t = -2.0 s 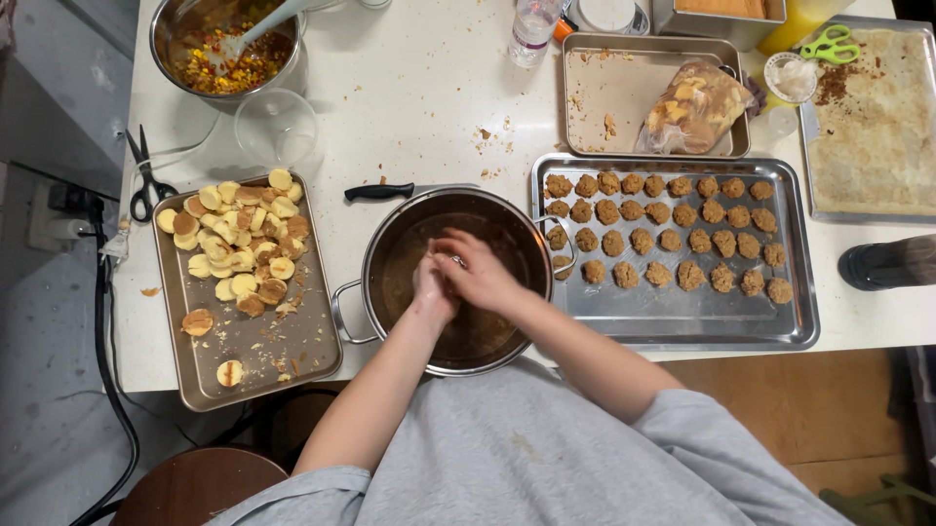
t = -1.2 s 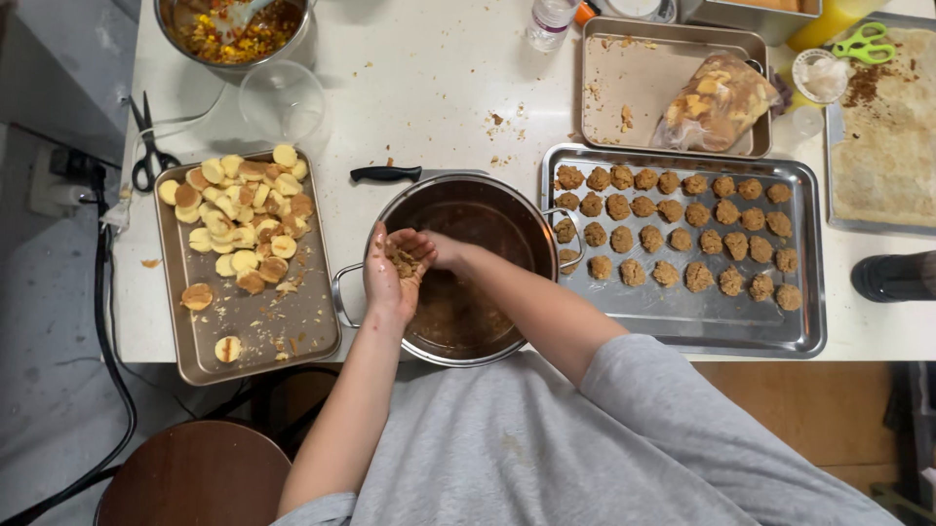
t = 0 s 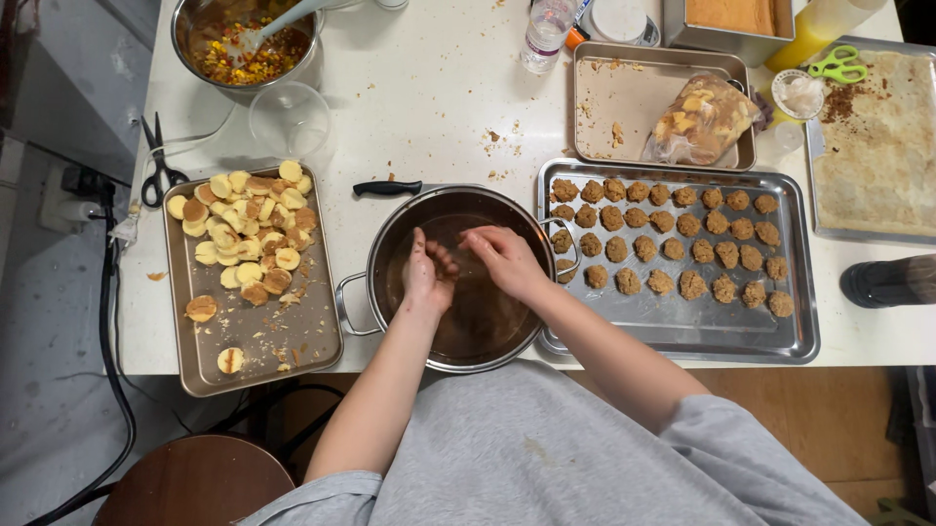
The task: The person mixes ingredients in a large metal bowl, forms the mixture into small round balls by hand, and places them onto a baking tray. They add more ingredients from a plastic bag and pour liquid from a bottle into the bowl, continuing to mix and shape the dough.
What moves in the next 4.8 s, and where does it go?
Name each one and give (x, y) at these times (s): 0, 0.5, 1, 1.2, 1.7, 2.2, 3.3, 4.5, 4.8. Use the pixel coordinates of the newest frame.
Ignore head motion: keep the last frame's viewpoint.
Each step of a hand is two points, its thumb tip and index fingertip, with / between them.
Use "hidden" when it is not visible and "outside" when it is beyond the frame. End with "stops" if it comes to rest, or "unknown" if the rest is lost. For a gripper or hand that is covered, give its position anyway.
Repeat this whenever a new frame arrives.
brown dough ball: (437, 267) (428, 266) (428, 265) (426, 265) (423, 266) (419, 262) (433, 255) (427, 241) (431, 258)
left hand: (414, 226)/(429, 248) (398, 231)/(414, 259) (401, 228)/(430, 236) (418, 233)/(447, 244) (398, 233)/(414, 255) (400, 226)/(418, 245) (426, 218)/(421, 244) (422, 210)/(449, 218) (427, 212)/(422, 240)
right hand: (467, 244)/(464, 242) (435, 314)/(444, 321) (441, 264)/(441, 283) (435, 278)/(422, 269) (463, 292)/(480, 293) (415, 308)/(413, 327) (454, 264)/(459, 273) (445, 218)/(419, 228) (473, 237)/(474, 240)

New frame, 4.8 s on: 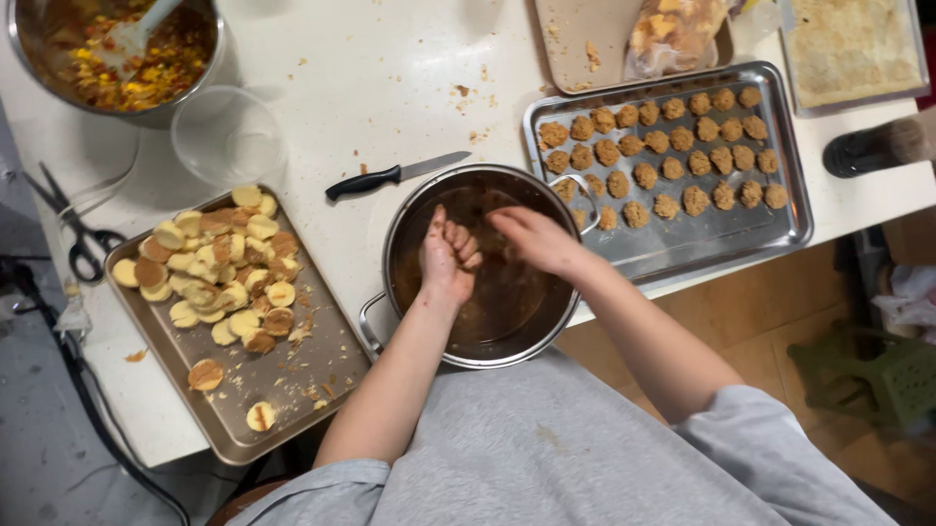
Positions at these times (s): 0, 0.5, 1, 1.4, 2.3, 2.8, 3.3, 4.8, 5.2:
brown dough ball: (458, 256) (459, 263) (458, 246) (447, 238) hidden hidden hidden hidden (454, 269)
left hand: (437, 206)/(443, 239) (439, 204)/(439, 244) (432, 199)/(448, 228) (427, 211)/(449, 207) (438, 209)/(493, 201) (433, 212)/(503, 226) (444, 213)/(479, 220) (412, 228)/(443, 230) (413, 229)/(435, 254)
right hand: (499, 222)/(493, 221) (415, 223)/(404, 238) (434, 260)/(420, 278) (508, 194)/(490, 213) (452, 251)/(446, 213) (465, 264)/(470, 258) (468, 233)/(464, 247) (452, 307)/(444, 240) (473, 264)/(460, 237)

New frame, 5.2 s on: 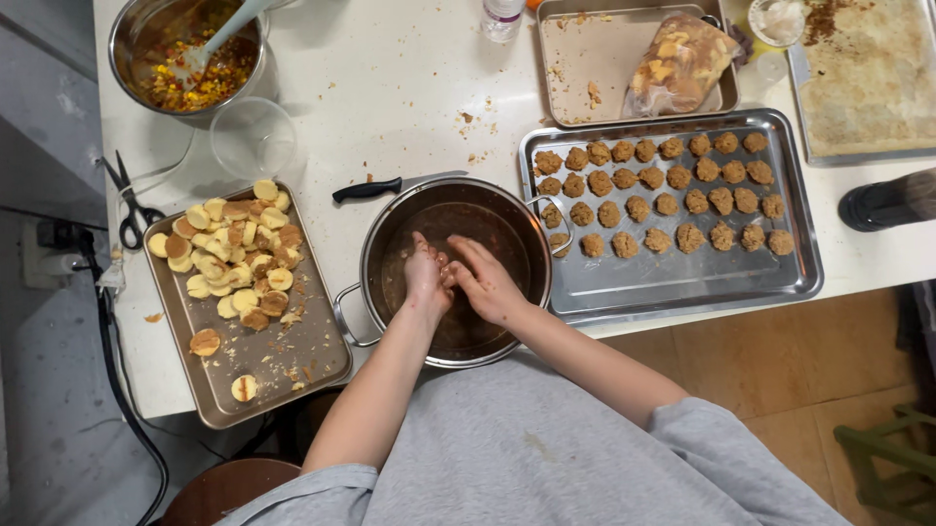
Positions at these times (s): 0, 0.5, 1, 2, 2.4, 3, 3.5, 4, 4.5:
brown dough ball: (443, 273) hidden hidden hidden hidden (453, 272) (589, 247) (572, 275) (572, 276)
left hand: (414, 234)/(429, 259) (403, 235)/(453, 240) (395, 243)/(432, 244) (400, 239)/(444, 238) (393, 231)/(451, 218) (408, 224)/(458, 205) (374, 225)/(424, 209) (393, 223)/(433, 218) (399, 227)/(436, 223)
right hand: (455, 268)/(449, 242) (429, 271)/(425, 244) (465, 212)/(470, 236) (422, 333)/(423, 260) (420, 340)/(422, 256) (480, 261)/(460, 253) (603, 247)/(586, 237) (579, 278)/(575, 263) (567, 285)/(579, 265)

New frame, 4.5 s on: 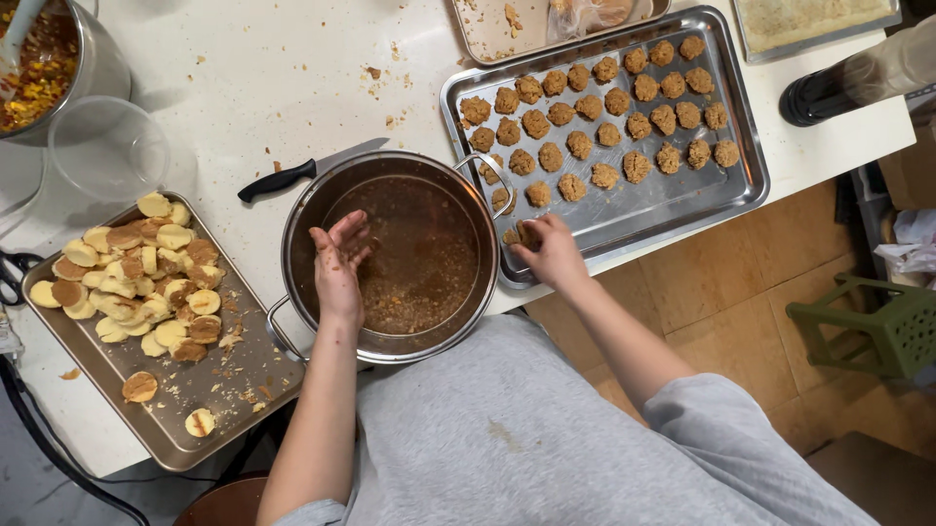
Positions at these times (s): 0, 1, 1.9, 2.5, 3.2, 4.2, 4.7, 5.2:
brown dough ball: (522, 237) (517, 235) (517, 240) (515, 240) (543, 204) hidden hidden (386, 256)
right hand: (518, 247)/(527, 223) (514, 249)/(509, 230) (523, 250)/(507, 235) (517, 260)/(507, 232) (535, 217)/(530, 200) (359, 288)/(341, 251) (345, 308)/(314, 222) (411, 266)/(401, 235)

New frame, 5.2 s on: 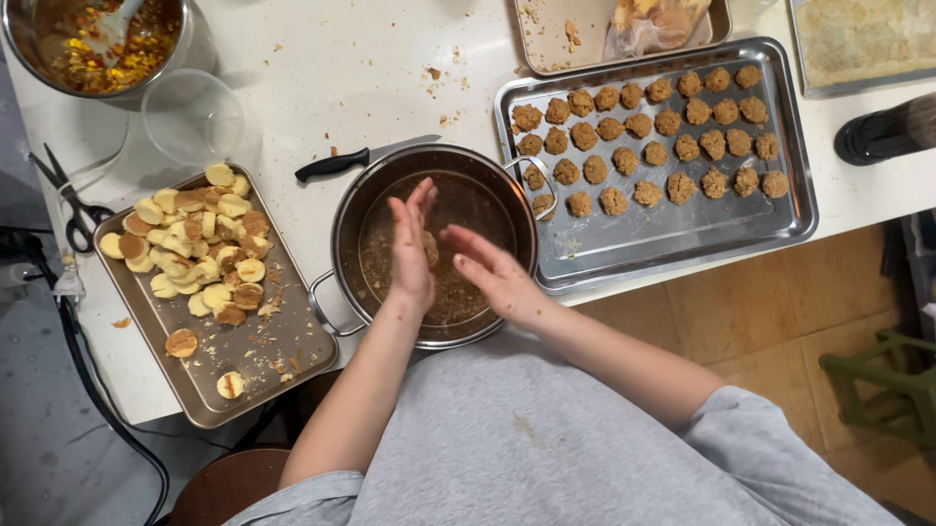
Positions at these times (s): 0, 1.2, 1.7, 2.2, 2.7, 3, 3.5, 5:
brown dough ball: (429, 248) (559, 245) stops
clear plastic bag: (657, 25) (657, 25) (657, 25) (657, 25) (657, 25) outside outside (386, 239)
left hand: (391, 205)/(425, 184) (377, 201)/(414, 187) (355, 223)/(385, 207) (365, 225)/(375, 204) (438, 232)/(428, 210) (436, 224)/(427, 210) (428, 196)/(412, 182) (403, 284)/(367, 190)
right hand: (457, 259)/(448, 229) (565, 249)/(564, 232) (450, 248)/(451, 229) (415, 234)/(421, 205) (473, 209)/(475, 181) (678, 12)/(696, 5) outside (440, 253)/(459, 163)

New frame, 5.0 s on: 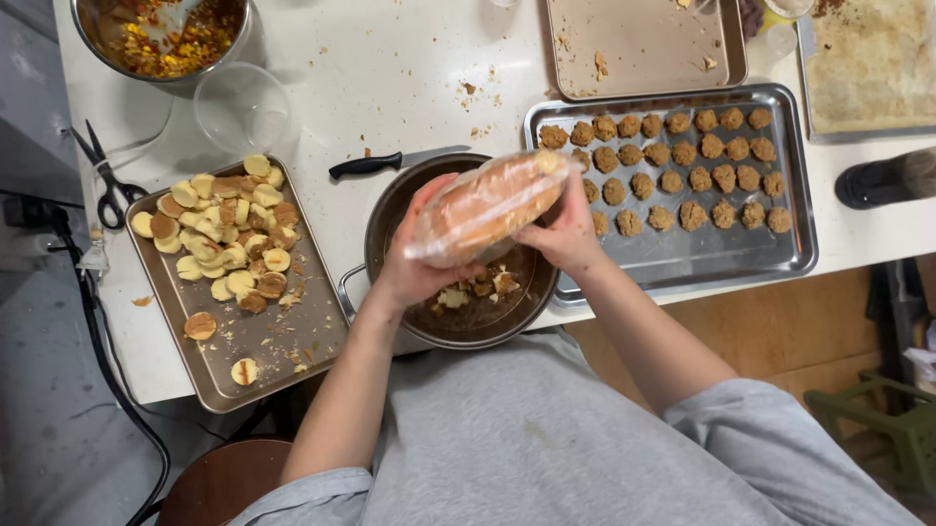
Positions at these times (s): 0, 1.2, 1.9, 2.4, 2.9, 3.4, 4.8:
clear plastic bag: (487, 209) (511, 214) (556, 213) (659, 16) outside outside hidden
pile of cake scraps: (480, 283) (460, 254) (460, 254) (460, 254) (460, 254) (460, 254) (468, 272)
left hand: (477, 260)/(445, 168) (476, 218)/(476, 203) (536, 202)/(542, 176) (482, 216)/(463, 202) (475, 197)/(461, 184) (458, 216)/(447, 206) (435, 251)/(432, 256)
right hand: (512, 234)/(533, 152) (588, 179)/(548, 174) (565, 209)/(553, 178) (656, 50)/(672, 12) (670, 49)/(680, 24) outside (489, 233)/(483, 229)

